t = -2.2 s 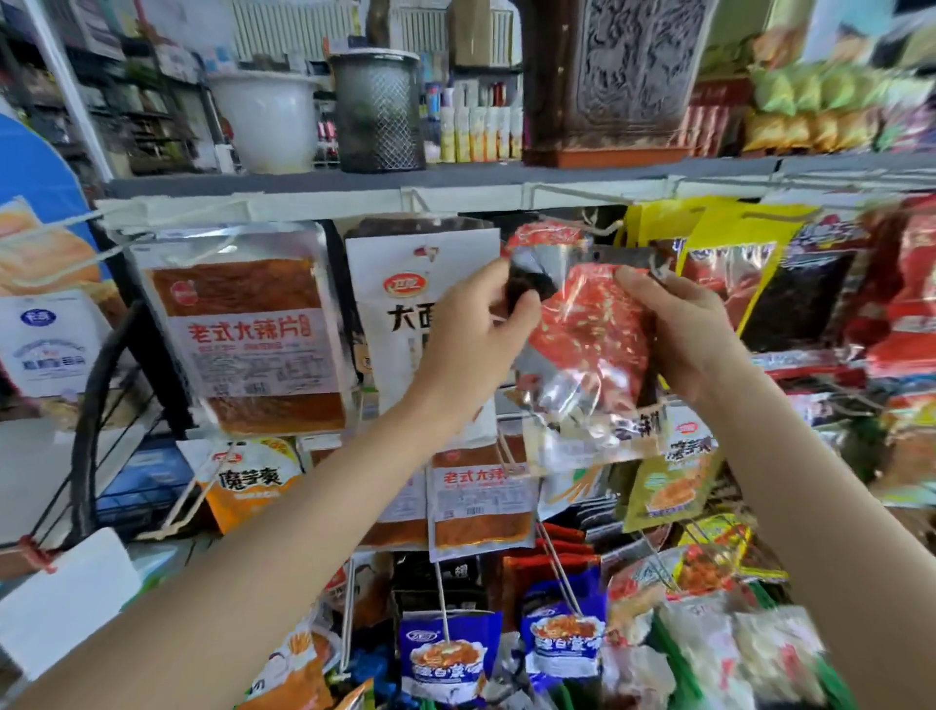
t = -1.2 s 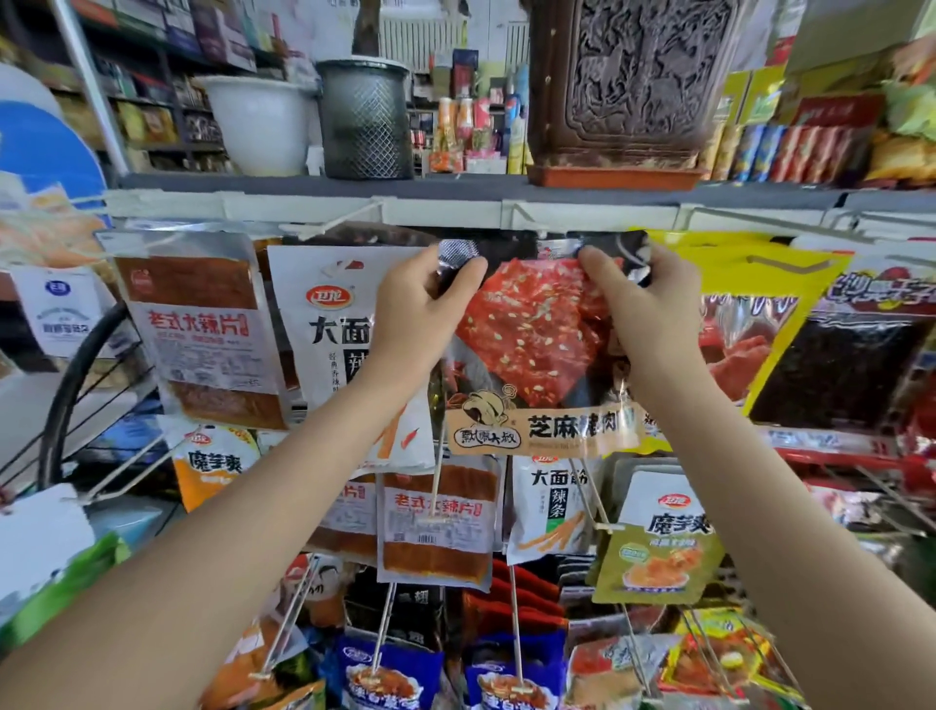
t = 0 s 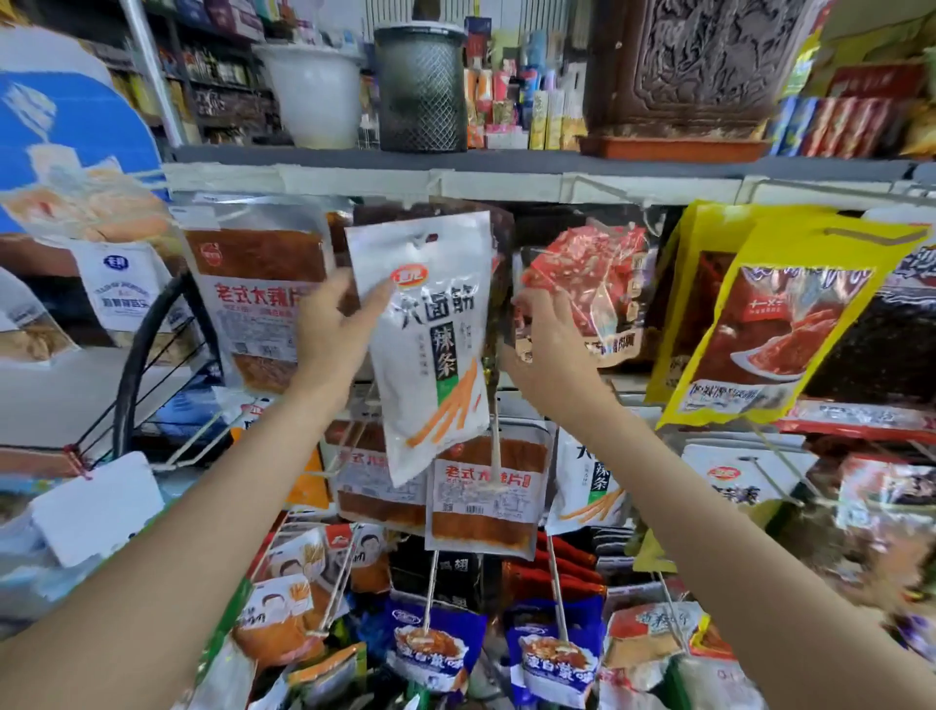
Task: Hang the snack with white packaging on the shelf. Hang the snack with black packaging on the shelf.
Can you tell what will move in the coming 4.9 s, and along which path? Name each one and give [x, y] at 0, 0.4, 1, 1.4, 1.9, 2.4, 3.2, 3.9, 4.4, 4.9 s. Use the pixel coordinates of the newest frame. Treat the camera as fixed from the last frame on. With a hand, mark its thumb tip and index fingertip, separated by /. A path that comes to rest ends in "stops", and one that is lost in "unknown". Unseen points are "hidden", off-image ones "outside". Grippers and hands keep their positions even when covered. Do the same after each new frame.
white spicy gluten strip packet: [429, 340] [436, 402] [677, 619] [656, 563] [649, 552] [623, 473] [596, 493] stops
black original pork jerky packet: hidden [416, 279] [416, 279] [416, 279] [416, 279] [416, 279] [433, 286] [435, 327] [614, 354] [629, 312]
left hand: [391, 278]/[388, 268] [466, 320]/[477, 284] [619, 522]/[623, 507] [644, 503]/[640, 504] [645, 487]/[642, 482] [599, 453]/[613, 429] [393, 354]/[404, 332] [355, 287]/[342, 246] [558, 260]/[553, 276] [568, 228]/[556, 239]
right hand: [499, 345]/[509, 301] [468, 282]/[446, 308] [666, 531]/[656, 529] [676, 518]/[721, 551] [672, 497]/[707, 518] [668, 449]/[671, 464] [461, 316]/[496, 275] [444, 237]/[458, 271] [685, 246]/[671, 266] [653, 221]/[651, 262]

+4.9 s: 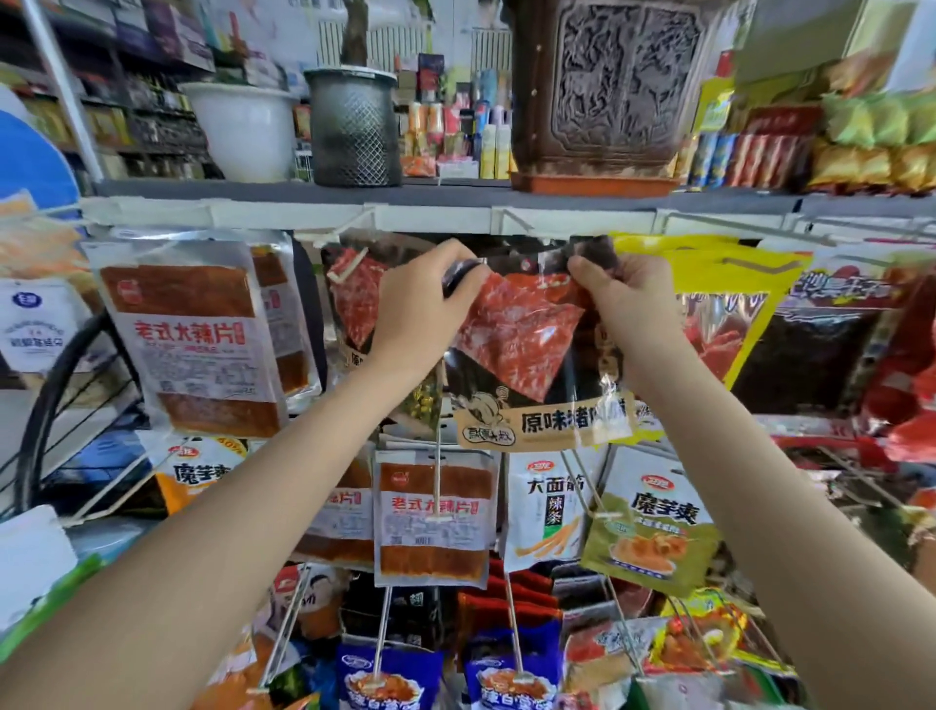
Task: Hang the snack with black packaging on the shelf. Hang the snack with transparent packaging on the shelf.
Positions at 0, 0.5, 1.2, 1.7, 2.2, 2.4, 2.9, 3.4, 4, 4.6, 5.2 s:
black original pork jerky packet: [534, 344] [545, 355] [518, 324] [394, 292] [394, 292] hidden hidden hidden hidden hidden hidden
black original pork jerky packet: [358, 300] [358, 300] [358, 300] [357, 329] [512, 400] [553, 372] [555, 348] [549, 327] [524, 323] stops
transparent spicy tofu sheet packet: [434, 517] [434, 517] [434, 517] [434, 517] [434, 517] [434, 517] [434, 517] [434, 517] [434, 517] [434, 523] [552, 672]
left hand: [485, 262]/[477, 272] [491, 263]/[486, 274] [367, 332]/[368, 284] [266, 319]/[263, 275] [461, 324]/[457, 285] [507, 273]/[511, 258] [549, 261]/[543, 245] [527, 278]/[514, 248] [415, 416]/[439, 372] [348, 457]/[377, 441] [409, 560]/[434, 494]
right hand: [564, 254]/[566, 292] [576, 269]/[579, 302] [455, 329]/[446, 298] [354, 284]/[363, 305] [535, 292]/[564, 320] [604, 282]/[629, 311] [612, 264]/[636, 291] [606, 267]/[612, 289] [482, 453]/[484, 450] [492, 472]/[492, 471] [488, 506]/[492, 518]

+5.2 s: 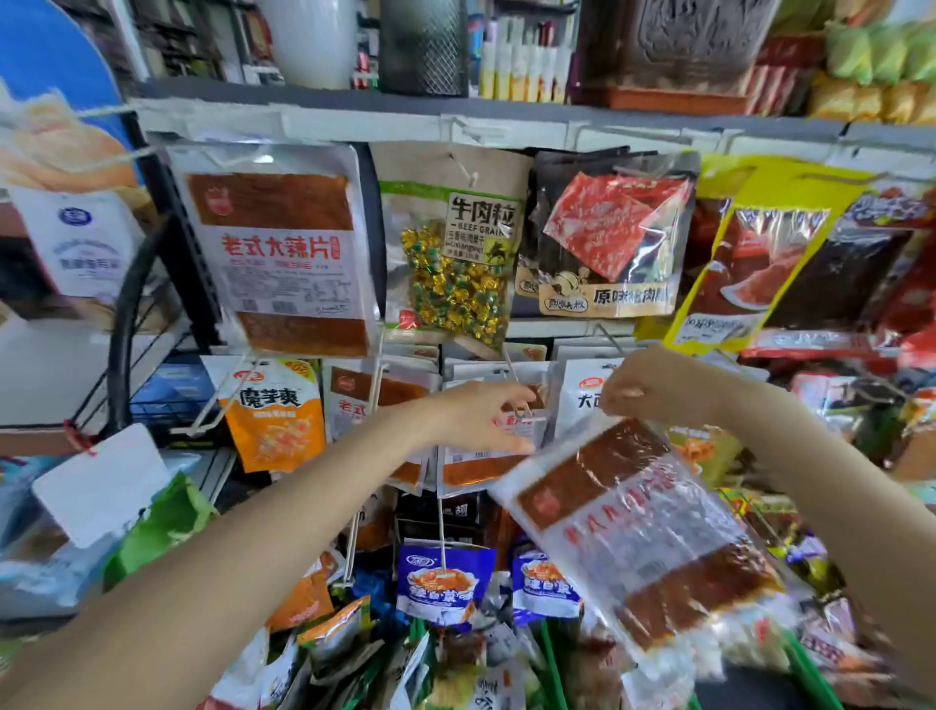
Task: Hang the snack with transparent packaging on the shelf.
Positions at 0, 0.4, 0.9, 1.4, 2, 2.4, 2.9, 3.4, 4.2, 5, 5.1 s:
transparent spicy tofu sheet packet: [643, 534] [403, 421] [283, 298] [294, 271] [273, 257] [273, 257] [273, 257] [273, 257] hidden hidden hidden
transparent spicy tofu sheet packet: [490, 439] [490, 439] [490, 439] [490, 439] [490, 439] [480, 426] [551, 527] [263, 325] [281, 267] [282, 252] [282, 252]
left hand: [535, 446]/[537, 395] [350, 232]/[385, 282] [175, 118]/[187, 135] [216, 220]/[210, 165] [467, 377]/[471, 345] [474, 400]/[485, 367] [504, 444]/[505, 442] [188, 197]/[193, 199] [221, 203]/[201, 124] [301, 368]/[314, 325] [299, 372]/[314, 328]
right hand: [599, 399]/[598, 410] [426, 251]/[438, 271] [286, 107]/[284, 127] [337, 143]/[319, 166] [556, 359]/[530, 345] [539, 394]/[536, 407] [536, 420]/[539, 435] [259, 167]/[290, 187] [303, 144]/[305, 141] [416, 382]/[412, 373] [410, 386]/[411, 384]

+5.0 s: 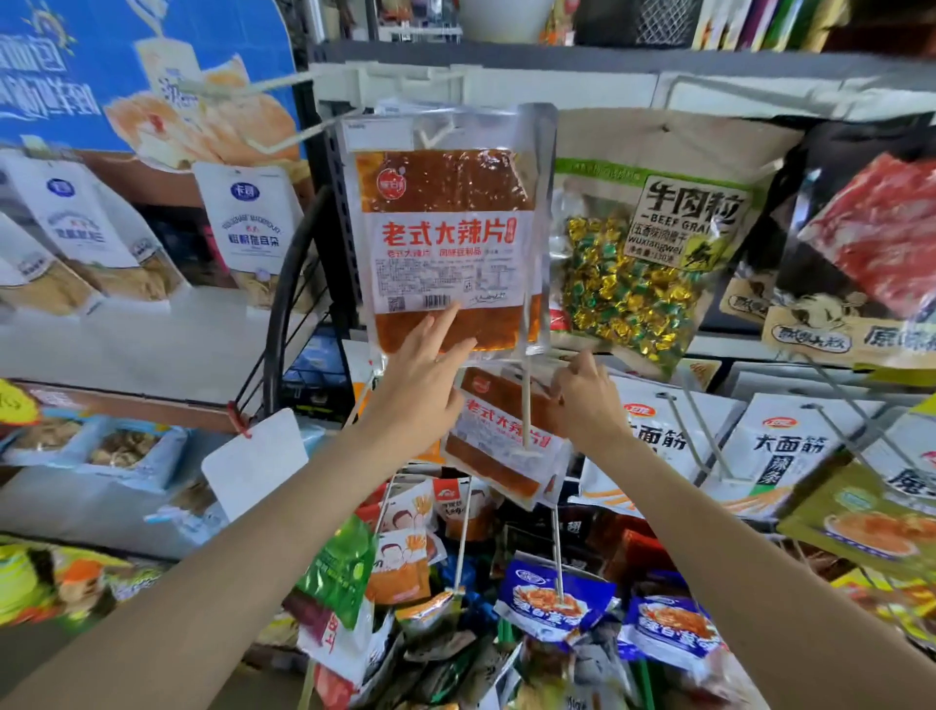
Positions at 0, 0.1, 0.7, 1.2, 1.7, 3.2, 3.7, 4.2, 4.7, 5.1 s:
transparent spicy tofu sheet packet: [505, 432] [503, 435] [665, 581] [524, 275] [466, 284] [456, 235] [456, 235] [456, 235] hidden hidden
transparent spicy tofu sheet packet: hidden hidden [463, 462] [463, 462] [463, 462] [527, 467] [663, 509] [518, 344] [483, 307] [468, 290]
left hand: [455, 378]/[472, 329] [454, 382]/[472, 333] [537, 428]/[550, 426] [433, 163]/[449, 169] [398, 114]/[399, 113] [482, 398]/[508, 372] [563, 420]/[581, 396] [458, 198]/[466, 210] [403, 139]/[387, 150] [403, 131]/[396, 107]
right hand: [566, 399]/[560, 387] [560, 404]/[558, 400] [577, 399]/[577, 401] [526, 96]/[533, 102] [502, 89]/[504, 97] [558, 422]/[560, 422] [607, 435]/[633, 432] [549, 176]/[554, 199] [498, 117]/[500, 126] [508, 130]/[507, 139]

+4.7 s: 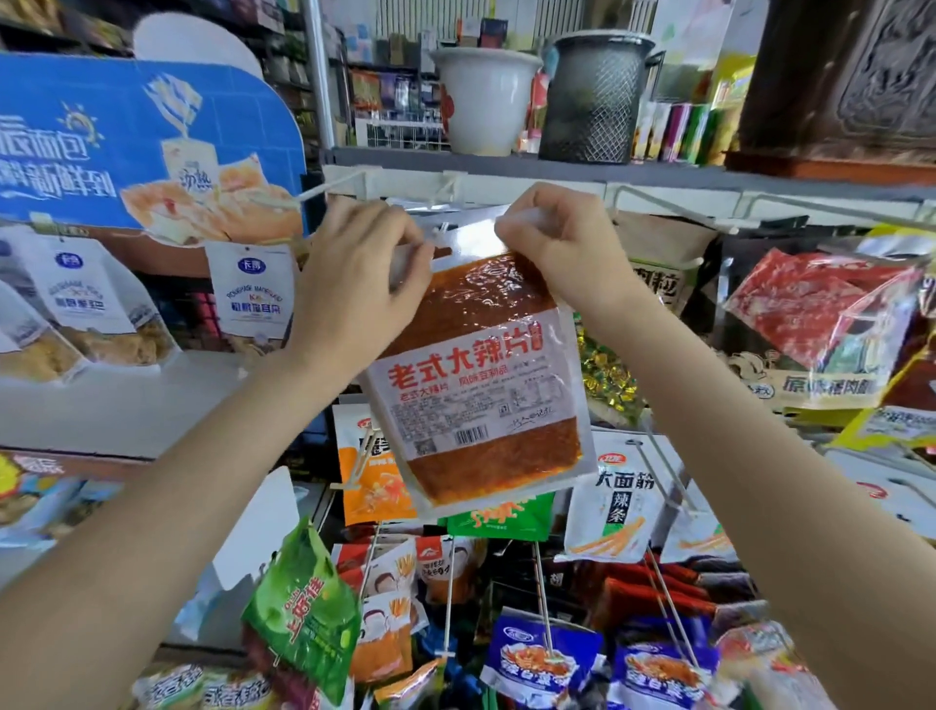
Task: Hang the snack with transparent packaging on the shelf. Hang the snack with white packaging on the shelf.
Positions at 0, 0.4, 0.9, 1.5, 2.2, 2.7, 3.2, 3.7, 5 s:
transparent spicy tofu sheet packet: [475, 366] [459, 351] [434, 316] stops
white spicy gluten strip packet: [617, 498] [617, 498] [617, 498] [648, 490] [717, 578] [843, 679] [833, 563] [796, 512] [727, 538]
transparent spicy tofu sheet packet: hidden hidden hidden hidden [642, 482] [642, 482] [642, 482] [642, 482] [698, 558]
left hand: [425, 238]/[409, 244] [423, 231]/[414, 211] [535, 402]/[552, 384] [616, 474]/[616, 451] [684, 504]/[691, 504] [817, 581]/[803, 577] [814, 505]/[805, 513] [775, 503]/[766, 454] [660, 506]/[668, 464]
right hand: [496, 222]/[500, 231] [500, 229]/[501, 237] [632, 352]/[608, 338] [684, 473]/[660, 429] [730, 535]/[750, 541] [869, 596]/[917, 611] [867, 509]/[887, 529] [855, 504]/[825, 465] [736, 507]/[721, 510]

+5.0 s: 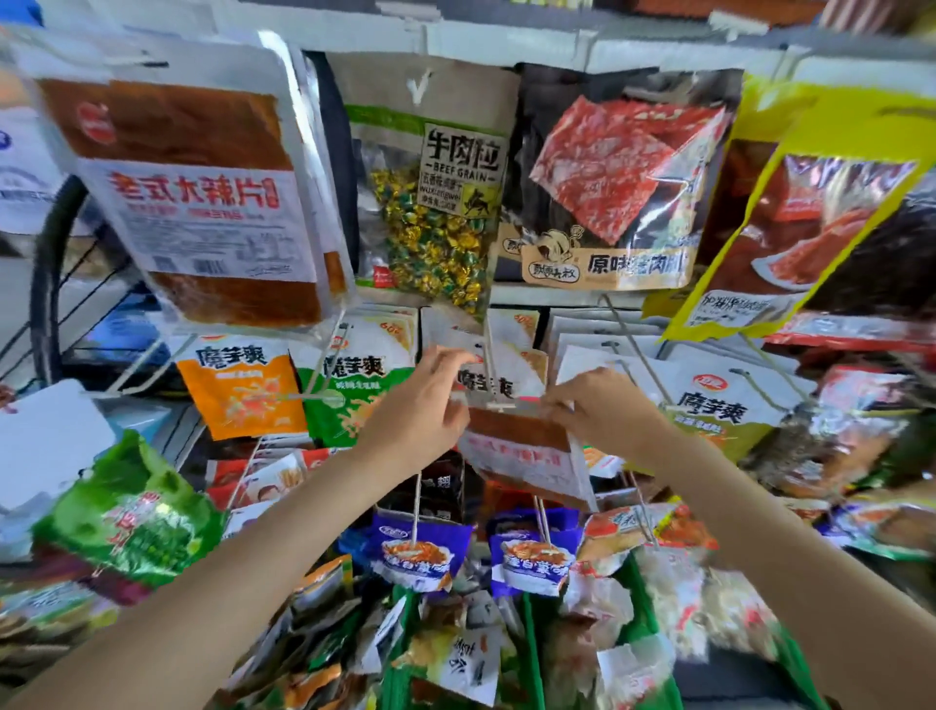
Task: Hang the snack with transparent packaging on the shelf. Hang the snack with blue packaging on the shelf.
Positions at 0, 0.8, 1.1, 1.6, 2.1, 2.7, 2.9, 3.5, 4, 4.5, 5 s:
transparent spicy tofu sheet packet: [524, 451] [389, 475] [227, 317] [200, 230] [240, 222] [242, 215] [242, 215] hidden hidden hidden hidden
blue snack packet: [418, 550] [418, 550] [418, 550] [418, 550] [418, 550] [418, 550] [418, 550] [414, 550] [419, 547] [467, 605] [646, 650]
left hand: [463, 400]/[479, 358] [281, 329]/[275, 342] [95, 91]/[103, 106] outside [163, 179]/[163, 111] [313, 463]/[332, 432] [333, 509]/[351, 485] [364, 562]/[368, 541] [353, 588]/[363, 567] [420, 569]/[431, 541] [676, 607]/[667, 610]
right hand: [545, 399]/[538, 403] [281, 294]/[287, 327] [183, 61]/[197, 116] [165, 12]/[206, 72] [286, 86]/[280, 81] [415, 457]/[395, 439] [455, 527]/[434, 507] [449, 540]/[432, 508] [437, 534]/[440, 522] [458, 598]/[479, 588] [703, 630]/[720, 630]

